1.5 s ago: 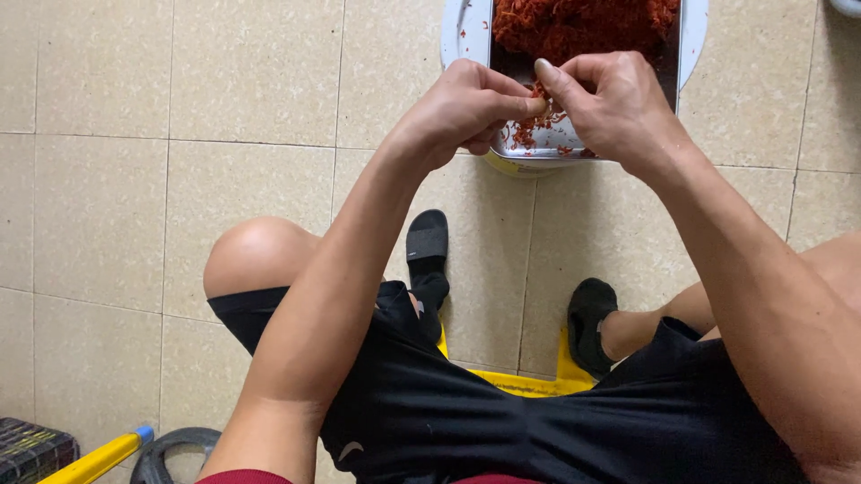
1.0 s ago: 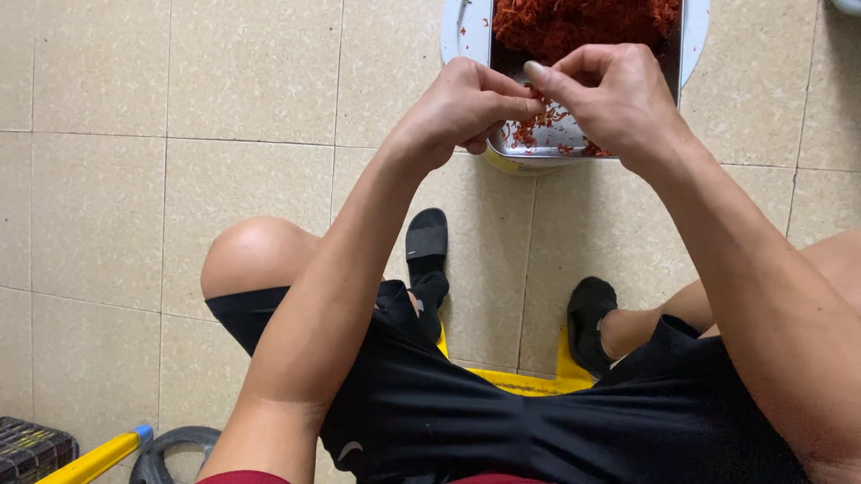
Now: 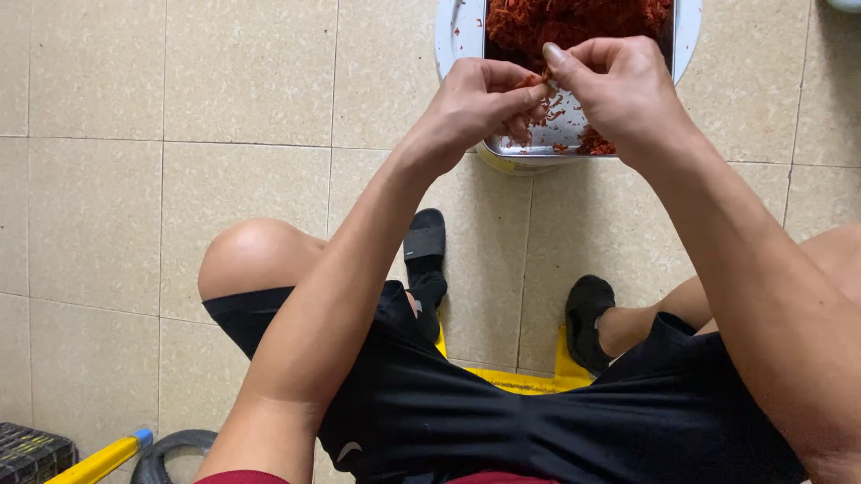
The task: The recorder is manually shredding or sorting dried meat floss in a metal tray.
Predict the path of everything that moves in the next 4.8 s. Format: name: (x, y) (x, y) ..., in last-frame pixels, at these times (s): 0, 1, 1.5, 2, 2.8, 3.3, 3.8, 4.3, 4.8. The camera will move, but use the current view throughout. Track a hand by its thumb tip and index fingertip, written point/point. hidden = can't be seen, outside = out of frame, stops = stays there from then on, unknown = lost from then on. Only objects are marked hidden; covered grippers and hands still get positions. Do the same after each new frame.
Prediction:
small clump of red meat floss: (540, 81) (539, 66) (523, 70) (526, 67) (516, 64) (527, 79) (536, 73) (533, 66) (528, 70)
left hand: (544, 88)/(546, 92) (523, 78)/(541, 79) (528, 77)/(534, 79) (528, 73)/(534, 72) (523, 71)/(527, 67) (533, 85)/(542, 88) (525, 77)/(541, 79) (525, 74)/(536, 75) (524, 76)/(533, 74)
right hand: (553, 55)/(552, 74) (557, 49)/(545, 72) (537, 60)/(547, 70) (538, 56)/(534, 78) (555, 48)/(559, 67) (535, 62)/(540, 67) (548, 50)/(547, 65) (545, 43)/(536, 66) (545, 53)/(544, 67)

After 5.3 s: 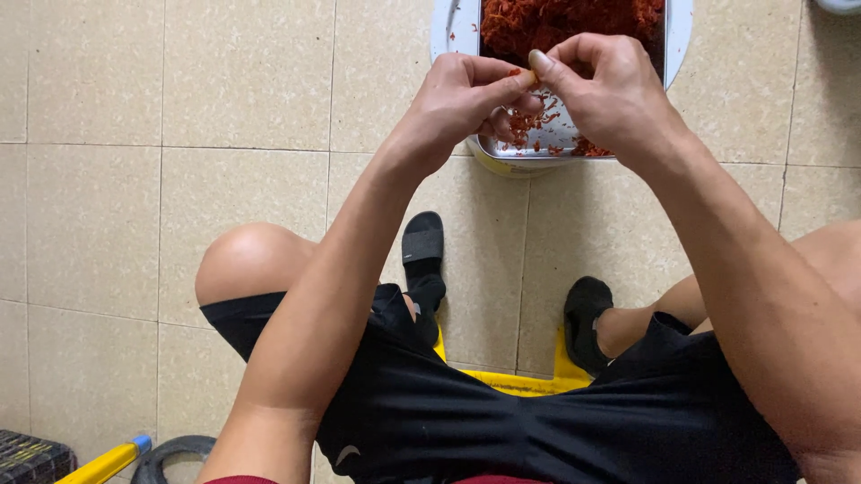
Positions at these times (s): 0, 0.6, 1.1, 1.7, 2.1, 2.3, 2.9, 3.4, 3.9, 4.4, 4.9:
small clump of red meat floss: (527, 75) (530, 68) (526, 67) (504, 81) (523, 86) (521, 77) (541, 64) (536, 54) (540, 59) (537, 58) (538, 65)
left hand: (526, 75)/(534, 94) (523, 68)/(534, 59) (524, 69)/(534, 65) (514, 86)/(518, 90) (518, 97)/(528, 82) (521, 85)/(537, 87) (527, 70)/(539, 59) (523, 59)/(537, 59) (522, 71)/(534, 69) (533, 72)/(541, 66) (523, 77)/(531, 73)
right hand: (537, 59)/(541, 72) (540, 57)/(537, 73) (537, 55)/(546, 68) (542, 72)/(552, 70) (541, 83)/(544, 72) (533, 65)/(540, 64) (545, 49)/(545, 66) (542, 39)/(545, 46) (556, 36)/(541, 51) (554, 39)/(535, 53) (555, 37)/(545, 54)

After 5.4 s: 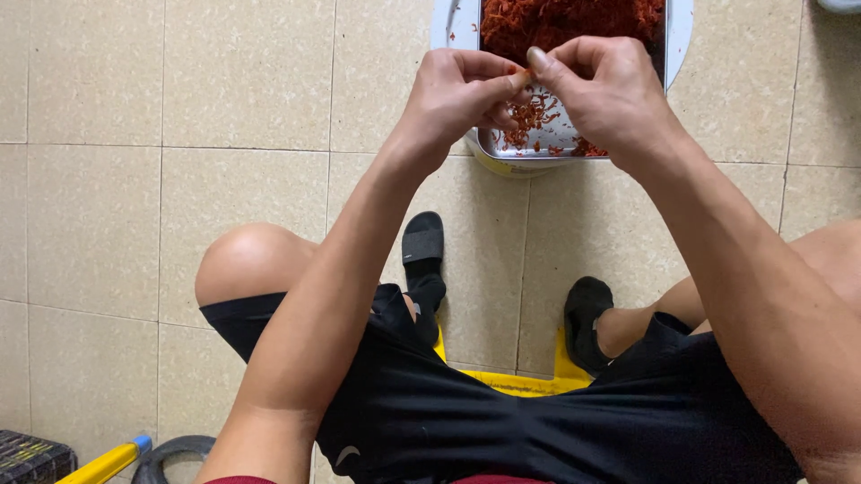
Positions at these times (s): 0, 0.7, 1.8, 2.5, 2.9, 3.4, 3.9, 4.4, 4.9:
left hand: (521, 75)/(529, 76) (518, 86)/(516, 82) (517, 56)/(534, 65) (518, 67)/(529, 85) (520, 63)/(522, 84) (524, 71)/(533, 71) (507, 65)/(515, 62) (525, 80)/(528, 69) (519, 70)/(532, 84)
right hand: (533, 57)/(535, 73) (538, 72)/(541, 67) (537, 46)/(535, 54) (525, 57)/(535, 58) (540, 45)/(539, 53) (532, 54)/(535, 62) (542, 46)/(537, 64) (544, 45)/(540, 60) (543, 44)/(543, 59)

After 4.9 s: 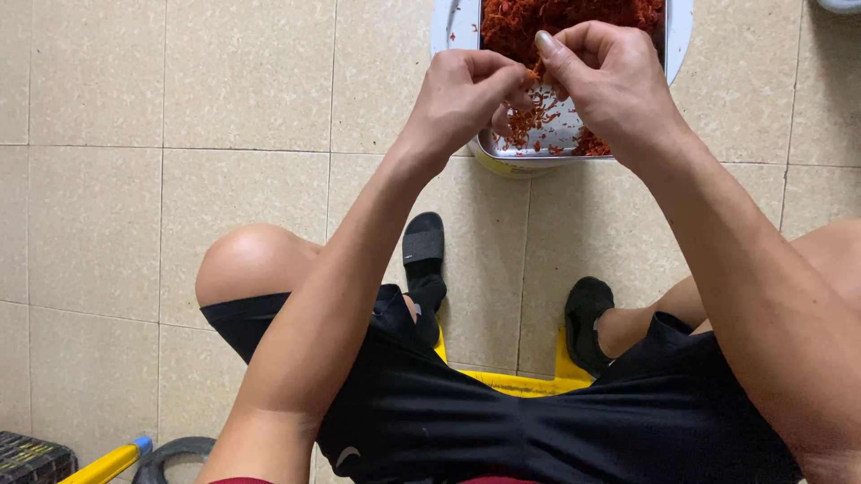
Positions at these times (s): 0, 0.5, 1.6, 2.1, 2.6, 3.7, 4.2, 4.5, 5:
small clump of red meat floss: (534, 74) (539, 73) (534, 74) (532, 67) (516, 70) (489, 97) (520, 64) (520, 70) (531, 69)
left hand: (518, 70)/(530, 83) (507, 88)/(527, 84) (525, 81)/(529, 76) (525, 64)/(536, 65) (515, 63)/(518, 62) (458, 17)/(511, 46) (513, 52)/(524, 77) (518, 51)/(525, 82) (532, 49)/(540, 80)
right hand: (542, 43)/(542, 58) (545, 41)/(549, 56) (534, 51)/(536, 61) (533, 49)/(530, 62) (519, 66)/(525, 78) (512, 82)/(518, 69) (533, 64)/(534, 68) (530, 73)/(531, 79) (540, 74)/(541, 68)

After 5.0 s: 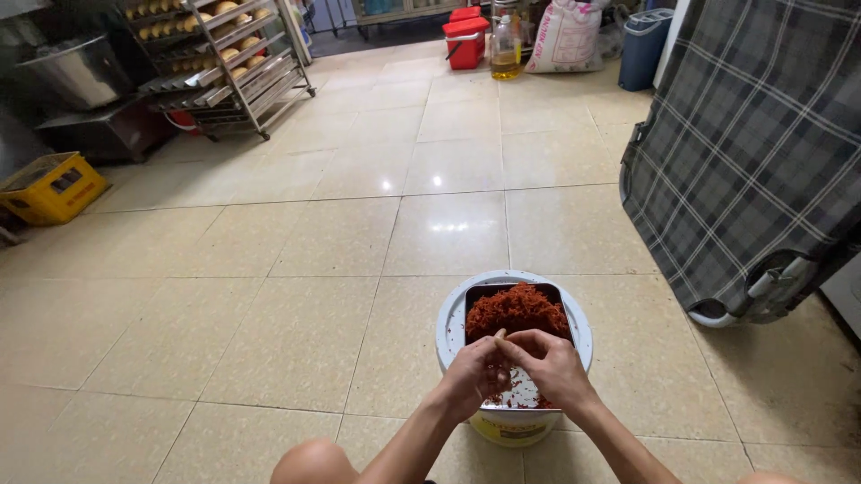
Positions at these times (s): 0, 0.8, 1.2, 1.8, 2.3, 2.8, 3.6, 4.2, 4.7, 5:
small clump of red meat floss: (499, 344) (520, 338) (506, 343) (505, 352) (508, 342) (500, 336) (502, 341) (494, 342) stops
right hand: (504, 346)/(506, 344) (527, 322)/(520, 342) (519, 331)/(522, 344) (508, 340)/(508, 342) (509, 330)/(513, 338) (504, 329)/(504, 335) (501, 333)/(506, 341) (498, 336)/(501, 337) (498, 337)/(502, 344) (499, 344)/(502, 340)

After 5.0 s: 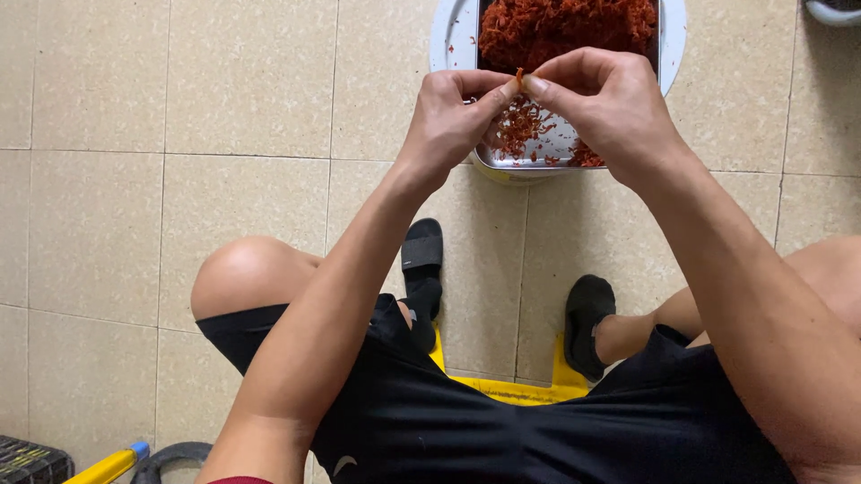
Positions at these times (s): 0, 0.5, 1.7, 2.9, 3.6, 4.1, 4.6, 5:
small clump of red meat floss: (519, 79) (524, 93) (519, 99) (507, 101) (528, 83) (514, 76) (521, 86) (518, 84)
left hand: (517, 82)/(522, 83) (518, 91)/(526, 96) (517, 98)/(522, 102) (496, 70)/(519, 69) (521, 87)/(534, 83) (502, 82)/(517, 84) (513, 87)/(523, 89) (514, 84)/(524, 86)
right hand: (530, 86)/(534, 77) (523, 79)/(533, 82) (521, 87)/(531, 95) (533, 84)/(540, 81) (532, 73)/(535, 75) (525, 71)/(531, 76) (528, 83)/(530, 82) (526, 78)/(528, 87)

